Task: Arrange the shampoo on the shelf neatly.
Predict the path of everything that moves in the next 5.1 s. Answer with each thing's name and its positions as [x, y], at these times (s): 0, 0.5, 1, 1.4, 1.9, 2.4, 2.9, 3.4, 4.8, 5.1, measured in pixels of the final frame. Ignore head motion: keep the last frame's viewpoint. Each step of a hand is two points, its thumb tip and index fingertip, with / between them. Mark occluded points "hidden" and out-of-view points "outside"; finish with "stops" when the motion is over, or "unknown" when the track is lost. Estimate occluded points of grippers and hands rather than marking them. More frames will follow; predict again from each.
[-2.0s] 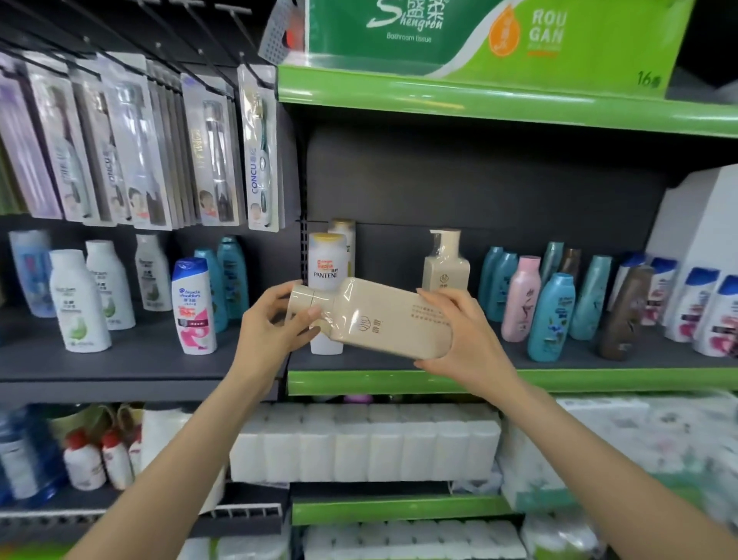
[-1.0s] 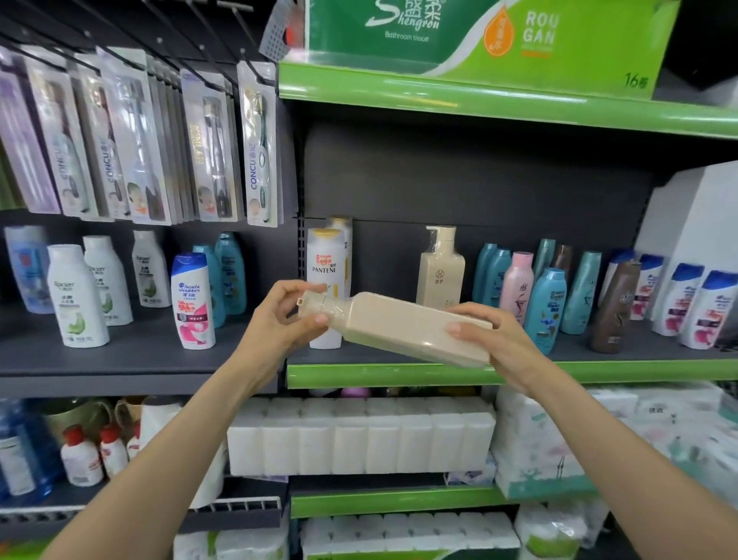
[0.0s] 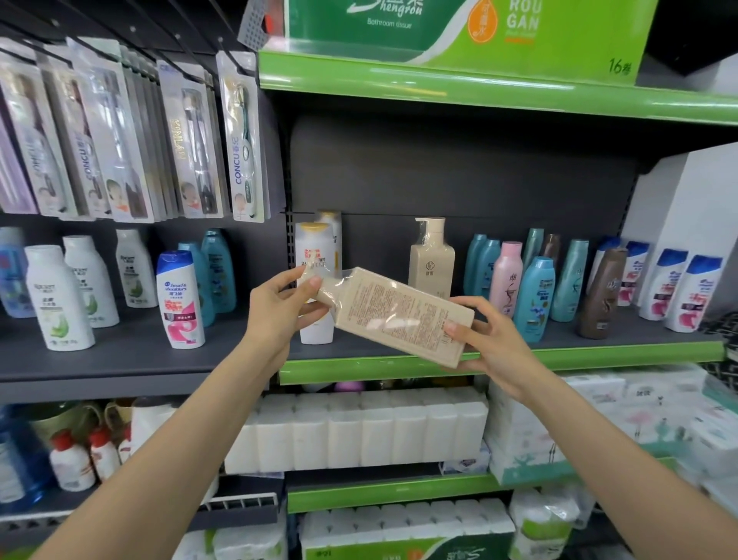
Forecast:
beige pump bottle: [394, 315] [400, 334] [410, 297] [395, 279] [392, 269] [393, 256] [396, 258] [397, 258] [392, 246] [392, 246]
left hand: [318, 279]/[311, 268] [358, 277]/[369, 254] [397, 230]/[375, 230] [404, 212]/[400, 201] [390, 221]/[390, 207] [389, 215]/[392, 202] [405, 225]/[400, 209] [395, 248]/[386, 225] [321, 250]/[315, 236] [309, 266]/[298, 223]
right hand: [444, 328]/[443, 306] [410, 342]/[406, 299] [399, 298]/[416, 281] [395, 263]/[408, 221] [375, 253]/[389, 221] [427, 218]/[426, 206] [429, 225]/[428, 217] [430, 228]/[428, 218] [343, 253]/[336, 229] [319, 254]/[324, 221]

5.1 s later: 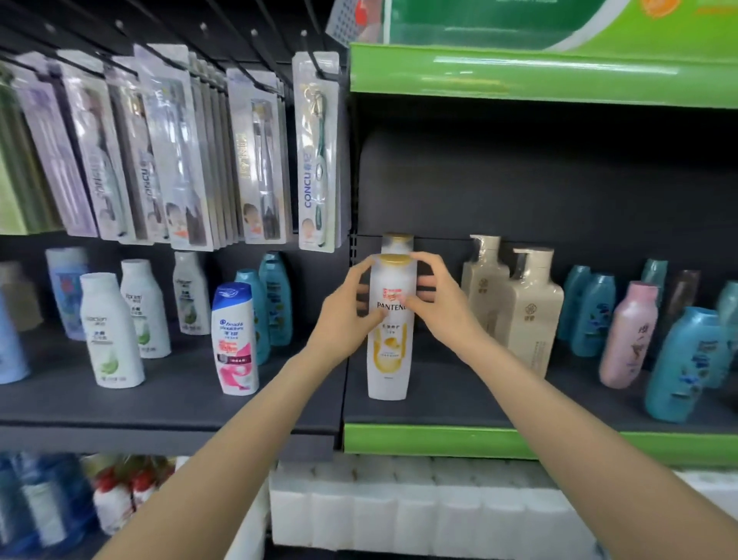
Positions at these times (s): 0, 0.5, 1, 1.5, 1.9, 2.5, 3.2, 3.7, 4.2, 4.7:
white Pantene bottle with gold cap: [391, 328] [396, 329] [406, 301] [403, 318] [399, 315] [390, 315] [409, 320] [409, 329] [402, 328] [408, 322]
left hand: [388, 310]/[376, 255] [399, 350]/[391, 307] [387, 331]/[380, 285] [368, 362]/[379, 308] [353, 358]/[361, 301] [348, 364]/[353, 308] [406, 341]/[401, 286] [401, 342]/[407, 293] [399, 335]/[399, 288] [411, 276]/[412, 245]
right hand: [400, 295]/[407, 253] [396, 291]/[416, 258] [424, 273]/[443, 266] [445, 276]/[456, 266] [450, 302]/[454, 283] [442, 301]/[447, 274] [410, 272]/[423, 242] [408, 293]/[414, 258] [397, 291]/[407, 253] [428, 248]/[431, 236]

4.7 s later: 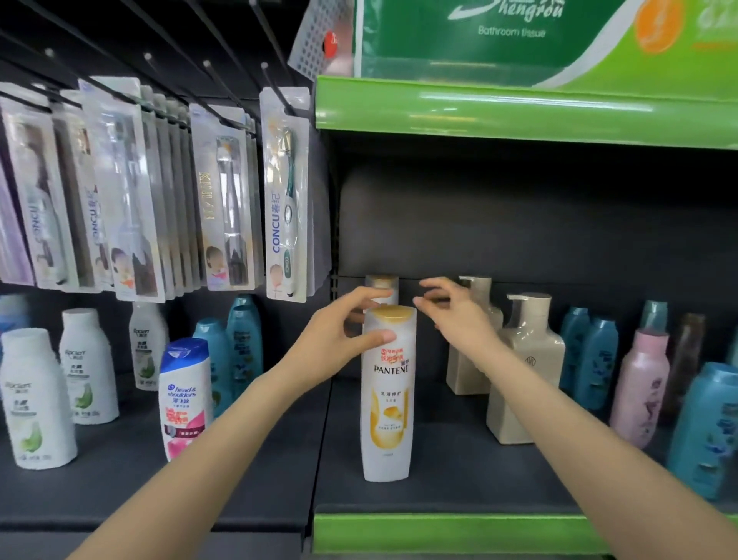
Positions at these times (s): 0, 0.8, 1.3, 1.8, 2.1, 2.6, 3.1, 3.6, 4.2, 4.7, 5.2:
white Pantene bottle with gold cap: [381, 291] [391, 297] [442, 365] [508, 442] outside hidden hidden hidden hidden hidden hidden
left hand: [392, 333]/[394, 296] [391, 337]/[395, 310] [390, 338]/[395, 307] [418, 345]/[418, 299] [568, 479]/[534, 354] outside/[612, 484] outside/[444, 488] outside/[367, 546] outside outside/[364, 541] outside/[606, 521]
right hand: [413, 296]/[416, 282] [379, 301]/[390, 289] [426, 310]/[434, 297] [485, 328]/[502, 315] [567, 387]/[591, 379] outside outside outside outside outside outside

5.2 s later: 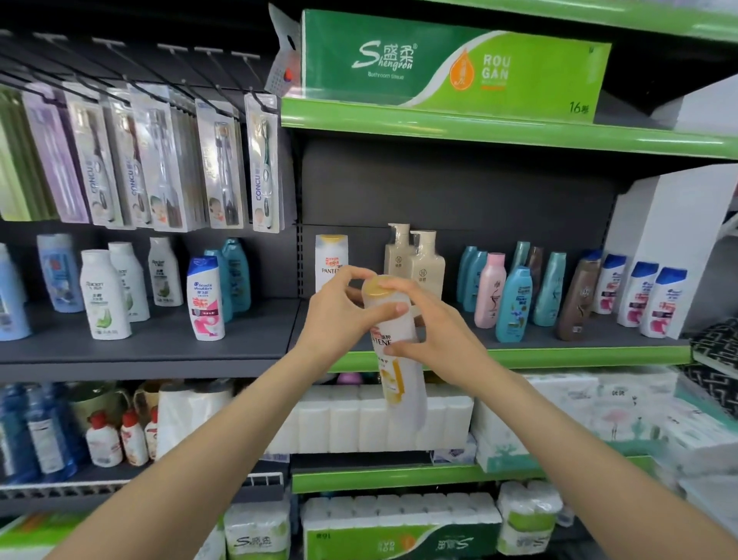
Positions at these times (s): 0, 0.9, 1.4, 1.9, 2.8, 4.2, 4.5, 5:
white Pantene bottle with gold cap: [395, 354] [371, 265] [348, 268] [345, 267] [344, 261] [318, 261] stops
white and pink Head & Shoulders bottle with blue cap: [205, 298] [205, 298] [205, 298] [205, 298] [205, 298] [208, 299] [202, 301] [174, 301]
left hand: [405, 303]/[380, 273] [332, 252]/[335, 237] [331, 249]/[334, 237] [331, 249]/[333, 236] [332, 249]/[335, 234] [188, 289]/[193, 268] [178, 296]/[186, 274] [139, 312]/[148, 291]
right hand: [379, 346]/[377, 276] [369, 256]/[373, 219] [343, 261]/[343, 226] [340, 248]/[338, 229] [347, 237]/[343, 223] [201, 278]/[197, 256] [195, 277]/[191, 256] [170, 275]/[174, 255]

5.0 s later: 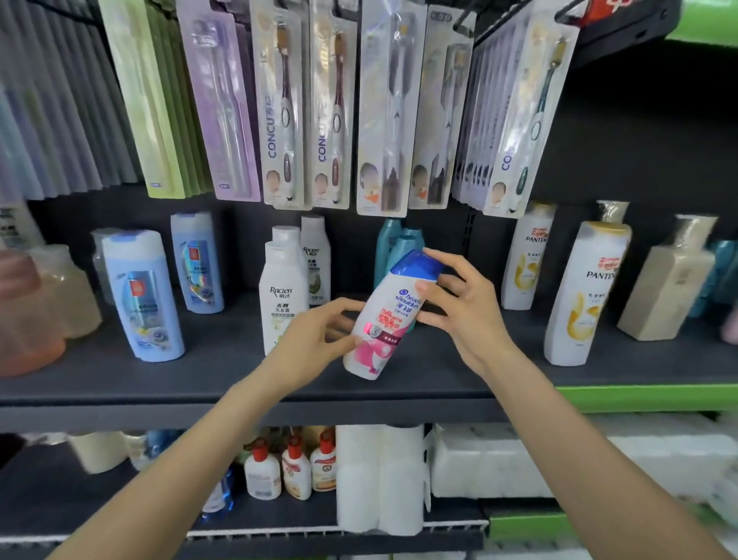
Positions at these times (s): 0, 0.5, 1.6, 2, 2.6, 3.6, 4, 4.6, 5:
white and pink Head & Shoulders bottle with blue cap: [391, 315] [381, 302] [384, 298] [406, 303] [438, 295] [437, 313] stops
teal shampoo bottle: [404, 248] [404, 248] [404, 248] [404, 248] [404, 248] [402, 286] [397, 289] [371, 270] [354, 266]
left hand: [364, 337]/[372, 306] [357, 330]/[370, 279] [340, 338]/[347, 281] [365, 340]/[378, 307] [411, 336]/[423, 312] [400, 277]/[400, 229] [401, 289]/[401, 241] [371, 275]/[363, 220] [340, 262]/[299, 220]
right hand: [415, 285]/[420, 255] [431, 265]/[430, 262] [436, 296]/[441, 267] [455, 281]/[455, 246] [460, 266]/[471, 231] [441, 274]/[442, 233] [440, 281]/[436, 245] [418, 269]/[410, 233] [375, 326]/[377, 246]

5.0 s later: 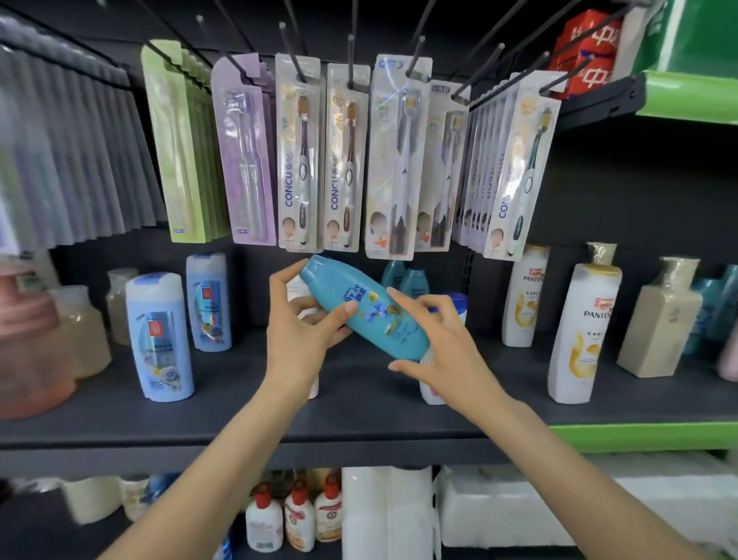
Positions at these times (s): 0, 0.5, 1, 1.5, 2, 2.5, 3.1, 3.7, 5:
teal shampoo bottle: [367, 307] [388, 308] [389, 321] [382, 307] [386, 301] [398, 324] [414, 327] stops
teal shampoo bottle: [414, 286] [414, 286] [414, 286] [414, 286] [414, 286] [414, 286] [408, 289] [403, 291] [371, 308]
left hand: [355, 304]/[318, 265] [331, 316]/[320, 289] [329, 310]/[319, 300] [326, 304]/[317, 277] [364, 280]/[347, 254] [400, 306]/[404, 280] [423, 306]/[423, 281] [409, 272]/[411, 262] [364, 307]/[351, 277]
right hand: [386, 365]/[389, 289] [431, 322]/[421, 297] [438, 301]/[420, 322] [421, 330]/[423, 300] [416, 350]/[416, 303] [440, 308]/[432, 291] [440, 309]/[436, 292] [434, 281]/[422, 274] [396, 314]/[384, 294]

